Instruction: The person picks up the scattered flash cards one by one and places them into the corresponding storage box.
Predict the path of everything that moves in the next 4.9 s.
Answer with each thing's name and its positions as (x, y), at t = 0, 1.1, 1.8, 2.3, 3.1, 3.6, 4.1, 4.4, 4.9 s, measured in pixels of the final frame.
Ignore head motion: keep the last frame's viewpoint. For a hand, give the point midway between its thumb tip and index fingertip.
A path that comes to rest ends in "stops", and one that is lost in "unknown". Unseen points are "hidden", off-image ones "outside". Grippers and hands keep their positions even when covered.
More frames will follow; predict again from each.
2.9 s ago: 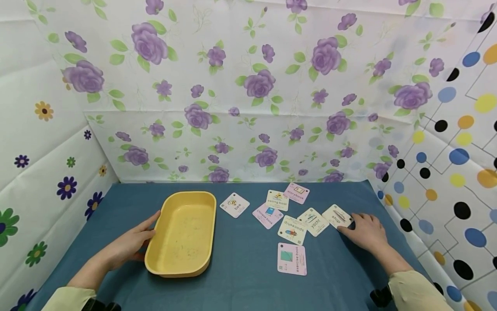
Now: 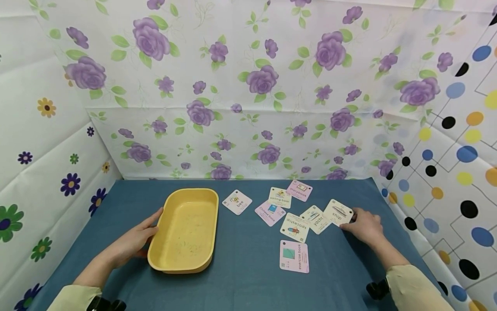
cream ship flash card: (339, 213) (339, 214) (342, 211) (339, 206) (329, 198) (320, 194) (307, 193) (302, 193) (295, 193)
right hand: (342, 217) (348, 209) (350, 205) (348, 201) (338, 193) (329, 189) (318, 188) (311, 187) (305, 187)

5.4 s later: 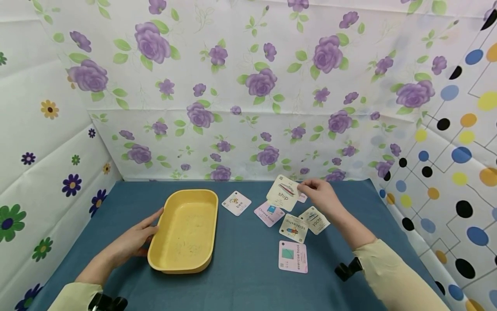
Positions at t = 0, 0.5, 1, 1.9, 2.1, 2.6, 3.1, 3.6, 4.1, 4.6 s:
cream ship flash card: (284, 193) (275, 192) (265, 191) (243, 193) (237, 194) (224, 198) (208, 203) (201, 211) (194, 222) (194, 232)
right hand: (295, 186) (286, 184) (275, 183) (255, 184) (249, 184) (235, 188) (220, 192) (211, 198) (204, 208) (201, 218)

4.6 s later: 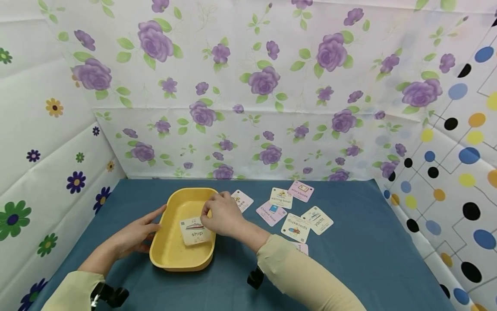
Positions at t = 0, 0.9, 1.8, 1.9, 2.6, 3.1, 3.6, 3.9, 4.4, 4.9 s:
right hand: (202, 216) (200, 217) (209, 201) (212, 200) (239, 190) (256, 189) (275, 189) (287, 189) (303, 193) (315, 197)

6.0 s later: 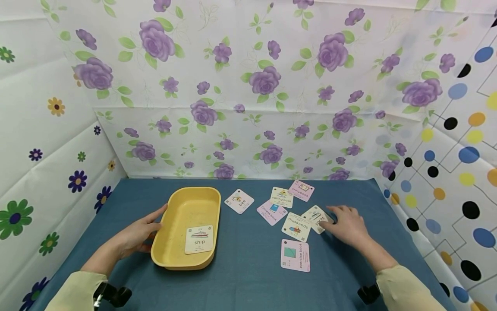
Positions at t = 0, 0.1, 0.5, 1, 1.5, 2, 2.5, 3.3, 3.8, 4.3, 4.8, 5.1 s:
cream yacht flash card: (317, 219) (317, 219) (317, 219) (317, 219) (317, 217) (318, 218) (319, 217) (322, 216) (324, 213) (326, 212) (328, 206) (327, 203)
right hand: (318, 213) (318, 214) (318, 218) (319, 220) (319, 220) (319, 222) (320, 220) (328, 214) (332, 212) (334, 211) (335, 206) (334, 203)

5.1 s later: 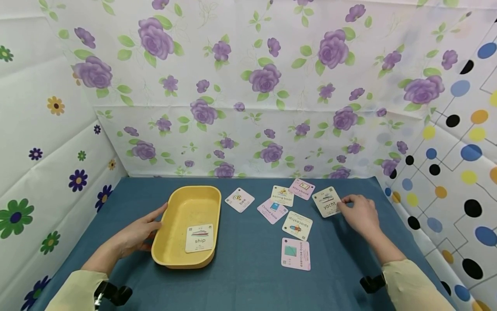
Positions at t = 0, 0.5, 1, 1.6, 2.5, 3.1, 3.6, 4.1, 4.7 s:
cream yacht flash card: (327, 202) (327, 197) (325, 193) (321, 191) (314, 189) (303, 187) (291, 185) (281, 185) (268, 185)
right hand: (335, 202) (334, 198) (333, 194) (330, 193) (322, 190) (312, 189) (300, 186) (290, 186) (277, 185)

